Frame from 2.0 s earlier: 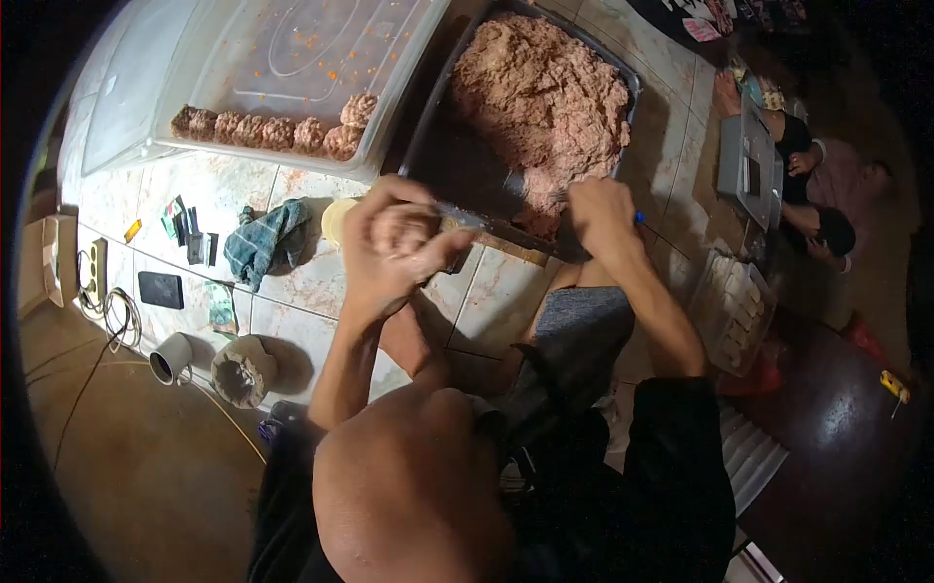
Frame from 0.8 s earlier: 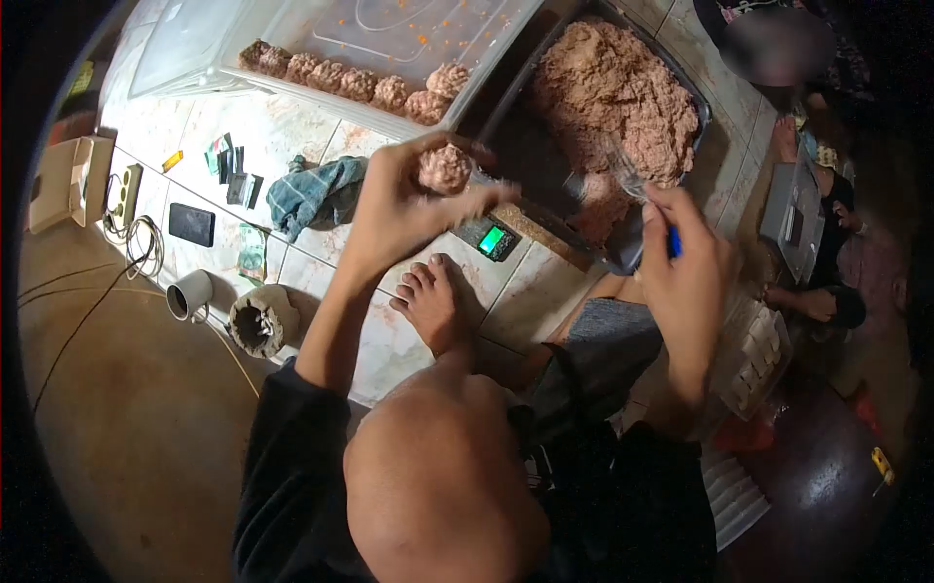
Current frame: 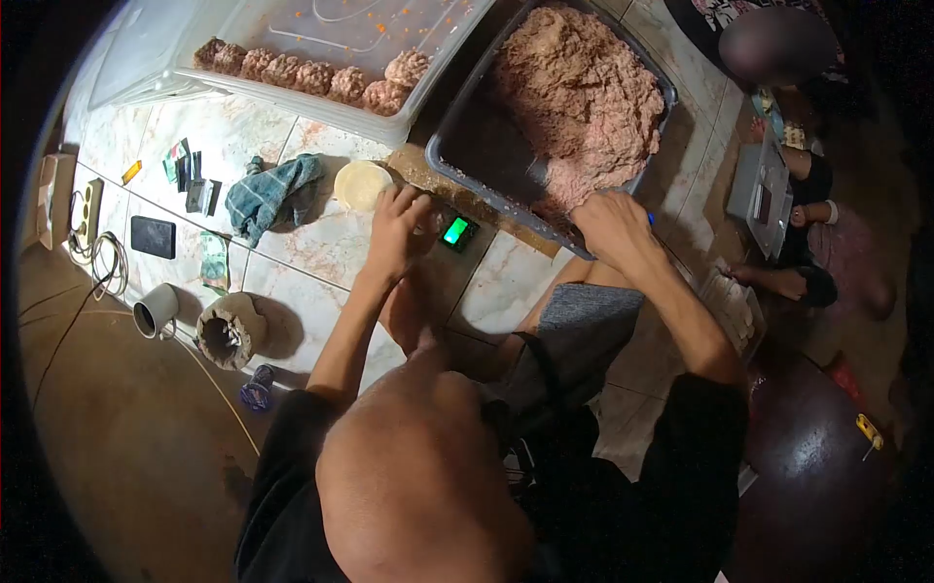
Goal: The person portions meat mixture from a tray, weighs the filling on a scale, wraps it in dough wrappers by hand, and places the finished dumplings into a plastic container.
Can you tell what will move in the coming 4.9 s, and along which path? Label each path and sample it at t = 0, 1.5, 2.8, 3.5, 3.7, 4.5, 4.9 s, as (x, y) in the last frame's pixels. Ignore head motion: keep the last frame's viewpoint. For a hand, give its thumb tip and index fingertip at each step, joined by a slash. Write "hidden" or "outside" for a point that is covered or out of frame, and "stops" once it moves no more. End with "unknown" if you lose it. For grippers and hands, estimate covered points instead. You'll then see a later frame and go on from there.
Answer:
fork with blue handle: (620, 213) (592, 218) (539, 214) (605, 193) (639, 172) (585, 232) (624, 234)
dough wrapper with meat filling: hidden (519, 174) (496, 189) (548, 259) (493, 180) (501, 198) (517, 203)
left hand: (430, 226)/(430, 200) (516, 163)/(536, 164) (426, 140)/(507, 164) (528, 235)/(537, 225) (532, 210)/(529, 177) (549, 221)/(523, 163) (571, 236)/(535, 186)
right hand: (592, 221)/(591, 221) (599, 225)/(597, 204) (550, 231)/(557, 234) (596, 228)/(582, 234) (616, 180)/(615, 174) (604, 247)/(603, 240) (614, 253)/(607, 244)

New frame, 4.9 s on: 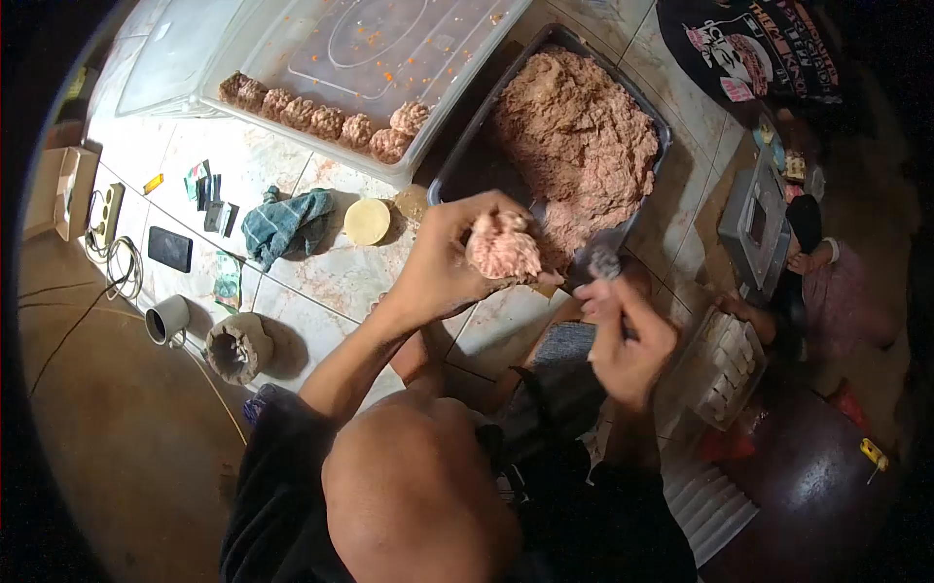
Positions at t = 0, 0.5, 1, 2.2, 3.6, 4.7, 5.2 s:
fork with blue handle: (604, 274) (562, 260) (601, 263) (640, 214) (650, 257) (445, 225) (445, 225)
dough wrapper with meat filling: (502, 246) (507, 227) (507, 221) (469, 236) (431, 248) (312, 243) (351, 153)
left hand: (550, 277)/(519, 231) (561, 255)/(532, 213) (551, 258)/(518, 214) (523, 269)/(504, 232) (486, 267)/(459, 232) (342, 233)/(312, 243) (346, 219)/(269, 109)
right hand: (595, 293)/(588, 284) (570, 293)/(567, 284) (599, 284)/(602, 281) (646, 209)/(648, 212) (648, 267)/(653, 263) (351, 73)/(401, 44) (326, 170)/(266, 114)

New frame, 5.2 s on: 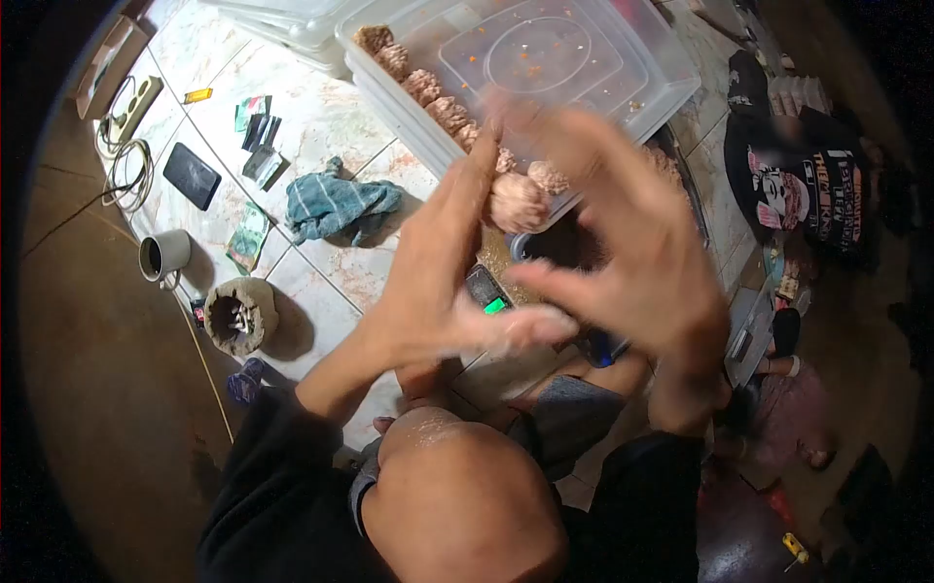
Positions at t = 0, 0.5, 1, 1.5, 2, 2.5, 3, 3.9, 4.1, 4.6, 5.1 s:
fork with blue handle: (598, 344) (598, 344) (599, 298) (638, 319) (598, 299) (617, 321) (614, 320) (607, 319) (599, 325) (640, 344) (594, 330)
meat dumpling: (615, 154) (588, 144) (598, 141) stops
dough wrapper with meat filling: (515, 203) (569, 155) stops
dough wrapper with meat filling: hidden (434, 229) (402, 248) (551, 324) (559, 311) (560, 313) (562, 314) (600, 291) (590, 293) (603, 276) (587, 284)
left hand: (556, 305)/(467, 115) (440, 250)/(435, 233) (403, 242)/(399, 212) (560, 316)/(561, 316) (568, 306)/(565, 315) (571, 306)/(570, 315) (573, 307)/(569, 317) (575, 242)/(607, 268) (566, 244)/(597, 273) (579, 237)/(608, 251) (565, 244)/(602, 262)
right hand: (541, 240)/(517, 148) (556, 101)/(607, 137) (604, 309)/(609, 308) (640, 338)/(638, 338) (587, 300)/(586, 304) (623, 328)/(621, 330) (610, 321)/(610, 320) (599, 331)/(609, 315) (598, 339)/(606, 325) (642, 365)/(652, 343) (609, 355)/(607, 342)

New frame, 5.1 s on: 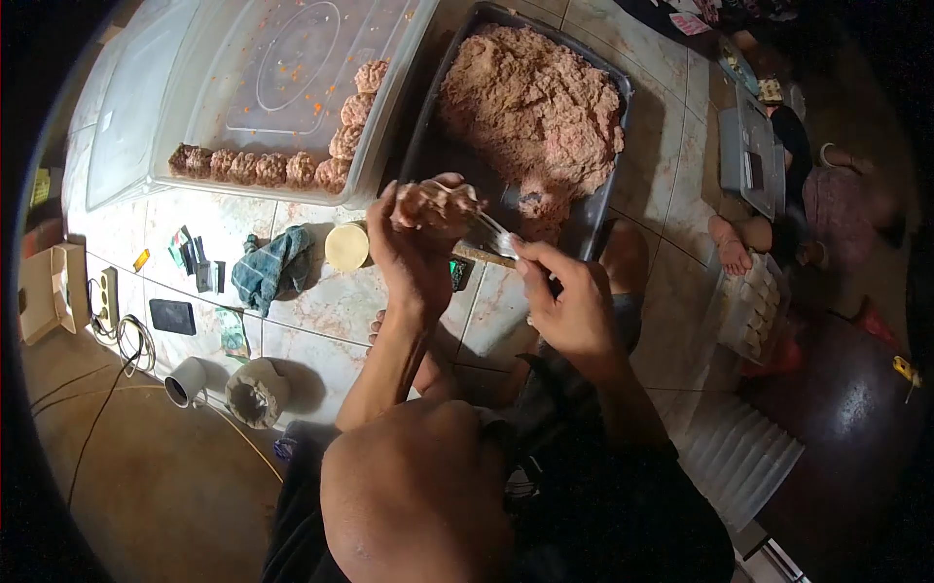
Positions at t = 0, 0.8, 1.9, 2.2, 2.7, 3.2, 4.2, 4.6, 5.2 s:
fork with blue handle: (506, 243) (507, 247) (506, 245) (503, 249) (501, 258) (501, 264) (516, 261) (523, 228) (517, 248)
dough wrapper with meat filling: (438, 207) (456, 226) (464, 238) (457, 242) (451, 227) (462, 238) (458, 278) (485, 298) (461, 237)
left hand: (382, 188)/(442, 175) (360, 171)/(457, 172) (418, 212)/(462, 212) (407, 210)/(460, 213) (389, 200)/(463, 195) (390, 203)/(474, 207) (427, 213)/(476, 251) (396, 223)/(483, 209) (499, 252)/(467, 200)
right hand: (529, 262)/(522, 248) (527, 263)/(523, 248) (522, 260)/(520, 250) (519, 262)/(518, 255) (515, 271)/(515, 264) (512, 278)/(509, 268) (542, 269)/(538, 258) (506, 260)/(513, 267) (515, 259)/(501, 255)

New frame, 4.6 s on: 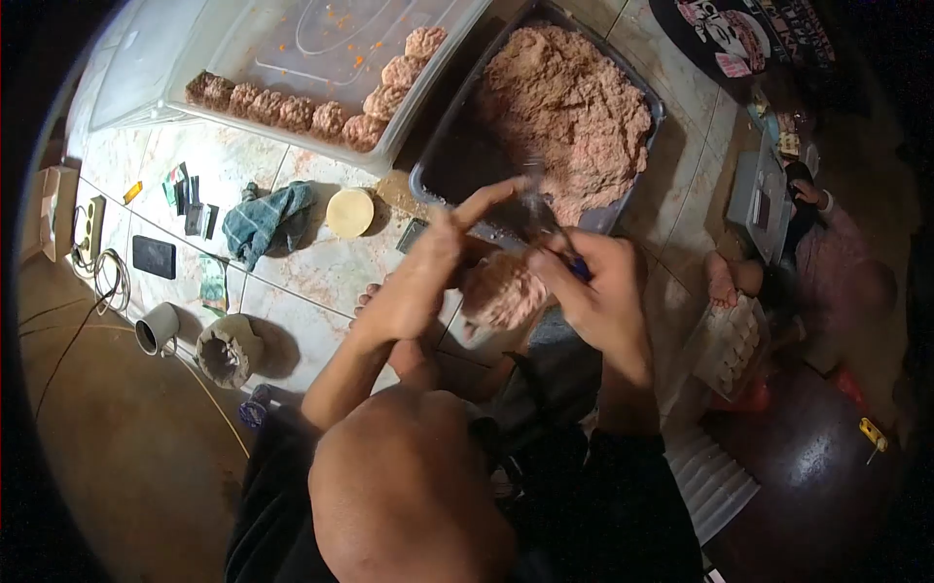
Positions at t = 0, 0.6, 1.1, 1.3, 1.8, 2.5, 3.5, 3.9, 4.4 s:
fork with blue handle: (552, 227) (539, 245) (554, 232) (550, 256) (548, 261) (585, 239) (623, 186) (513, 250) (605, 163)
dough wrapper with meat filling: (504, 290) (491, 224) (479, 231) (466, 219) (472, 225) (474, 204) (426, 203) (480, 208) (482, 203)
left hand: (433, 195)/(514, 200) (527, 247)/(504, 187) (509, 252)/(495, 207) (511, 245)/(484, 200) (523, 266)/(503, 213) (525, 245)/(480, 192) (485, 227)/(463, 198) (470, 234)/(467, 203) (500, 233)/(478, 205)
right hand: (531, 256)/(533, 264) (535, 256)/(521, 250) (576, 254)/(571, 244) (566, 277)/(560, 269) (548, 278)/(540, 272) (578, 274)/(572, 269) (629, 199)/(633, 196) (523, 262)/(536, 262) (611, 165)/(609, 170)

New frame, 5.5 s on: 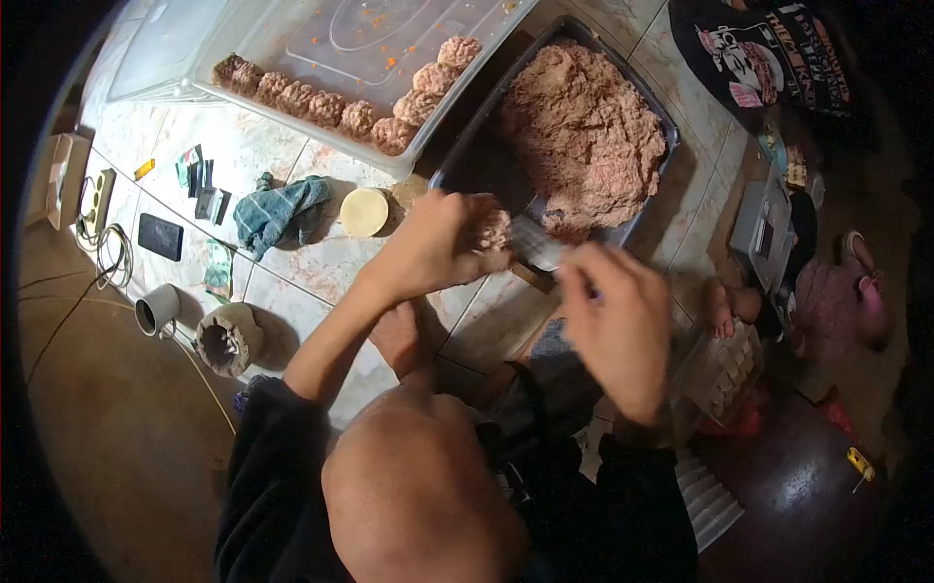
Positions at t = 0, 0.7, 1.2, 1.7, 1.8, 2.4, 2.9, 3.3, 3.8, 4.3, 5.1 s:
fork with blue handle: (555, 258) (628, 263) (622, 253) (591, 234) (599, 240) (617, 272) (569, 235) (561, 210) (550, 246) (508, 242) (496, 252)
dough wrapper with meat filling: (489, 230) (434, 325) (384, 305) (420, 299) (362, 300) (426, 250) (429, 251) (429, 251) (429, 251) hidden hidden
dough wrapper with meat filling: hidden hidden hidden hidden hidden hidden (367, 202) (368, 205) (346, 210) (451, 220) (465, 222)
left hand: (492, 262)/(496, 235) (469, 319)/(449, 307) (439, 266)/(412, 271) (459, 314)/(441, 287) (420, 296)/(390, 275) (430, 262)/(430, 233) (380, 225)/(375, 205) (370, 223)/(373, 212) (298, 204)/(338, 182) (399, 190)/(459, 192) (406, 182)/(474, 207)
right hand: (580, 266)/(583, 259) (620, 265)/(626, 264) (601, 237)/(599, 238) (584, 230)/(588, 232) (592, 233)/(599, 236) (583, 245)/(581, 238) (554, 212)/(558, 206) (555, 201)/(564, 205) (540, 246)/(548, 239) (518, 251)/(525, 253) (505, 265)/(509, 269)

